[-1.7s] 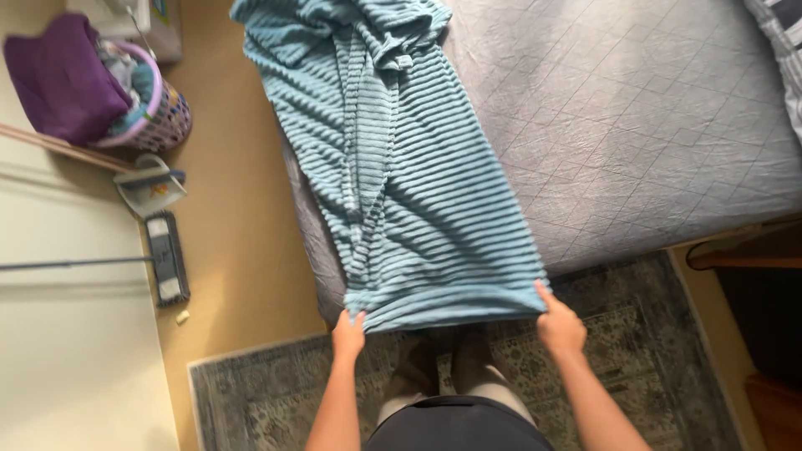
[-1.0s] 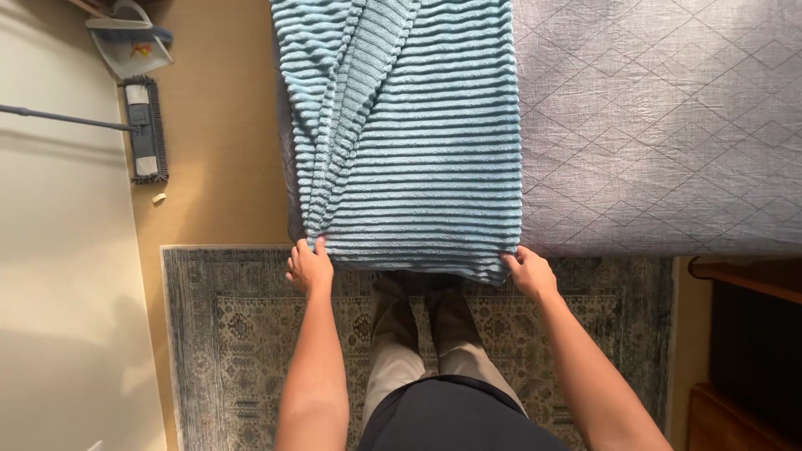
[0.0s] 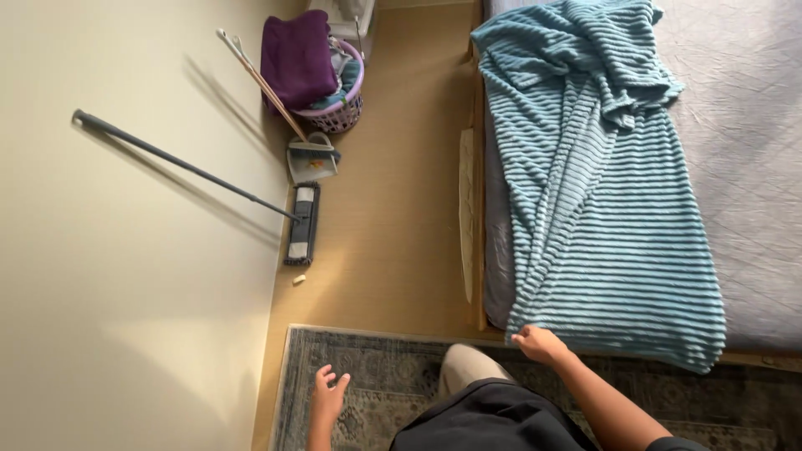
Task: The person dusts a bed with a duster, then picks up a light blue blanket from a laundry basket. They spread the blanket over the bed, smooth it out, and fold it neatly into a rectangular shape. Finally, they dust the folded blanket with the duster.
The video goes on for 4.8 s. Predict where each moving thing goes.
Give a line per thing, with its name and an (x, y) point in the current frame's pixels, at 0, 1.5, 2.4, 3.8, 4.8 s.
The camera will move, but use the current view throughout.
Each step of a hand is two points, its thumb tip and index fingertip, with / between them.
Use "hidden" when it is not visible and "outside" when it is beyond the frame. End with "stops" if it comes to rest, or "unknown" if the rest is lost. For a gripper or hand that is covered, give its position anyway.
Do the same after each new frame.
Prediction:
light blue ribbed blanket: (591, 163) (591, 163) (553, 79) (545, 118) (530, 131)
left hand: (352, 373)/(332, 363) outside outside outside outside
right hand: (514, 336)/(522, 340) (591, 94)/(597, 108) (574, 22)/(588, 35) (537, 134)/(551, 132) (491, 156)/(484, 171)

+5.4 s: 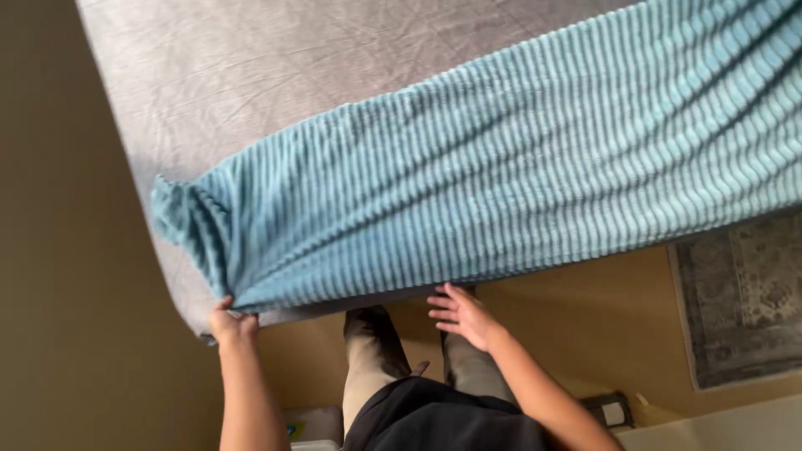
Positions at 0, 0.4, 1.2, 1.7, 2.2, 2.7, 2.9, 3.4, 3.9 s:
light blue ribbed blanket: (489, 169) (435, 188) (378, 206) (333, 217) (280, 241) (275, 244) (267, 239) (243, 244) (319, 227)
left hand: (225, 294)/(231, 283) (211, 223)/(209, 220) (122, 197)/(152, 187) (123, 197)/(155, 196) (94, 252)/(123, 260) outside/(0, 191) (13, 205)/(25, 216) outside (149, 240)/(163, 252)
right hand: (452, 285)/(440, 289) (363, 279)/(362, 277) (251, 318)/(273, 302) (226, 316)/(258, 305) (201, 325)/(215, 309) (168, 234)/(181, 224) (203, 316)/(225, 316) (158, 357)/(171, 352) (126, 332)/(127, 325)

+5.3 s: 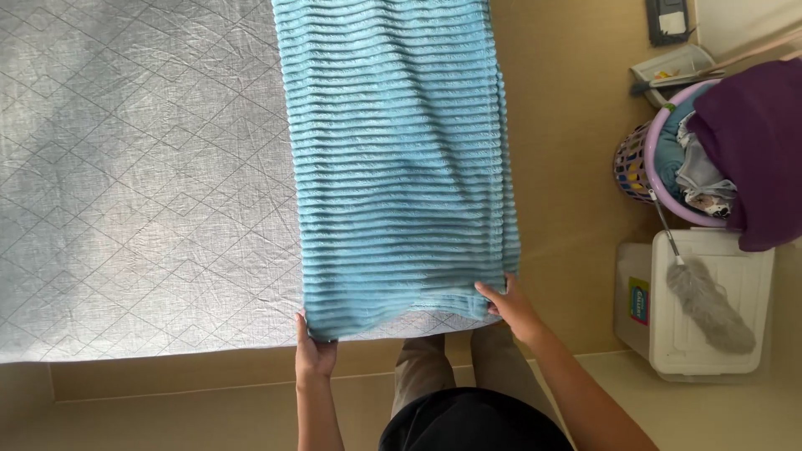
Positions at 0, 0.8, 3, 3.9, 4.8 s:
light blue ribbed blanket: (399, 138) (406, 149) (408, 98) outside outside
left hand: (298, 315)/(311, 302) (327, 321)/(321, 317) (519, 231)/(489, 222) outside outside
right hand: (479, 283)/(497, 271) (527, 285)/(532, 287) outside outside outside

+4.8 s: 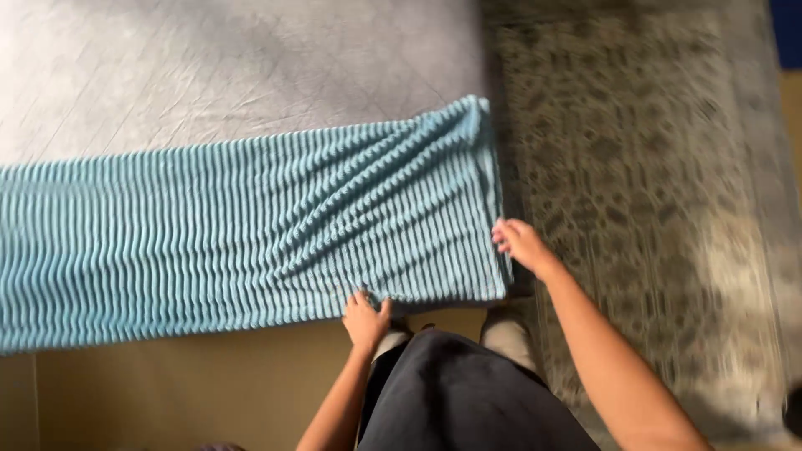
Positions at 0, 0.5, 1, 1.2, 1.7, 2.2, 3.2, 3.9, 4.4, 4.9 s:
light blue ribbed blanket: (232, 236) (323, 243) (365, 231) (360, 224) (361, 214) (377, 218) (390, 215) (393, 215) (399, 211) (386, 221)
left hand: (385, 298)/(365, 294) (448, 288)/(448, 294) (471, 301)/(468, 319) (470, 317)/(466, 313) (493, 296)/(494, 305) (480, 223)/(455, 235) (501, 297)/(499, 309) (503, 318)/(503, 331) (508, 297)/(496, 283) (465, 312)/(466, 332)
right hand: (500, 220)/(494, 231) (475, 94)/(465, 90) (483, 123)/(481, 116) (462, 139)/(463, 135) (499, 126)/(491, 122) (492, 197)/(468, 192) (491, 93)/(501, 98) (523, 136)/(519, 130) (503, 121)/(493, 130) (492, 156)/(472, 144)

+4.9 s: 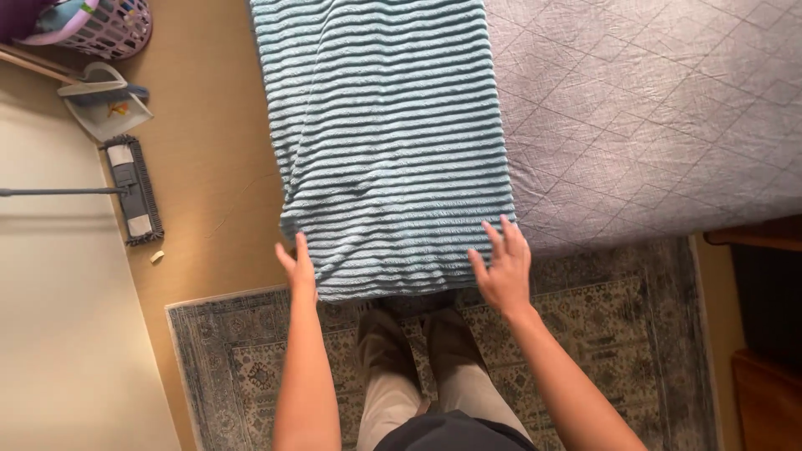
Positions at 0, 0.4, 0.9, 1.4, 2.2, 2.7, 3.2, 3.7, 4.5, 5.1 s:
light blue ribbed blanket: (386, 125) (383, 118) (435, 68) (435, 68) (435, 68) (435, 68) (435, 68) outside outside outside
left hand: (296, 241)/(276, 246) (294, 226)/(286, 229) (230, 348)/(226, 335) (65, 214)/(62, 201) outside outside outside outside outside outside
right hand: (478, 252)/(492, 226) (499, 251)/(511, 239) (474, 304)/(490, 300) (250, 210)/(276, 185) outside outside outside outside outside outside

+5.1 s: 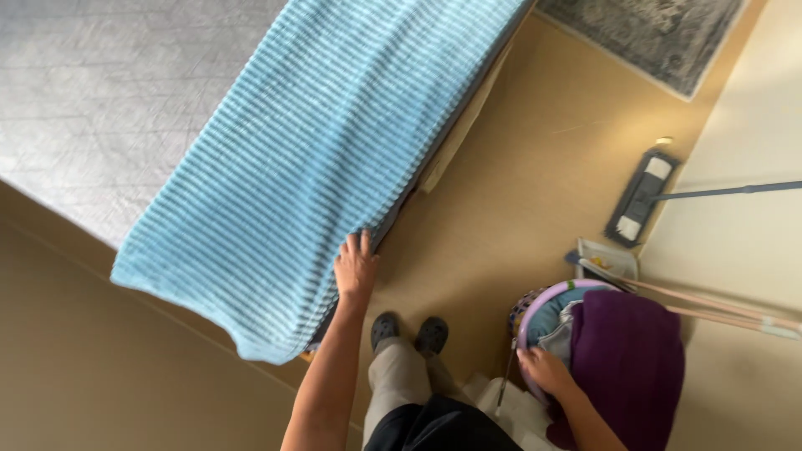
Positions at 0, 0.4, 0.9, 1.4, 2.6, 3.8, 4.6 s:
light blue ribbed blanket: (332, 144) (344, 118) (403, 56) outside (384, 120) (359, 167) (389, 72)
left hand: (377, 260)/(363, 231) (384, 238)/(387, 225) (438, 123)/(453, 128) (491, 59)/(482, 69) (366, 280)/(368, 266) (309, 369)/(313, 368) (392, 154)/(363, 160)
right hand: (517, 349)/(523, 358) (503, 181)/(505, 188) outside/(533, 4) outside (514, 25)/(505, 38) (479, 113)/(481, 119) outside

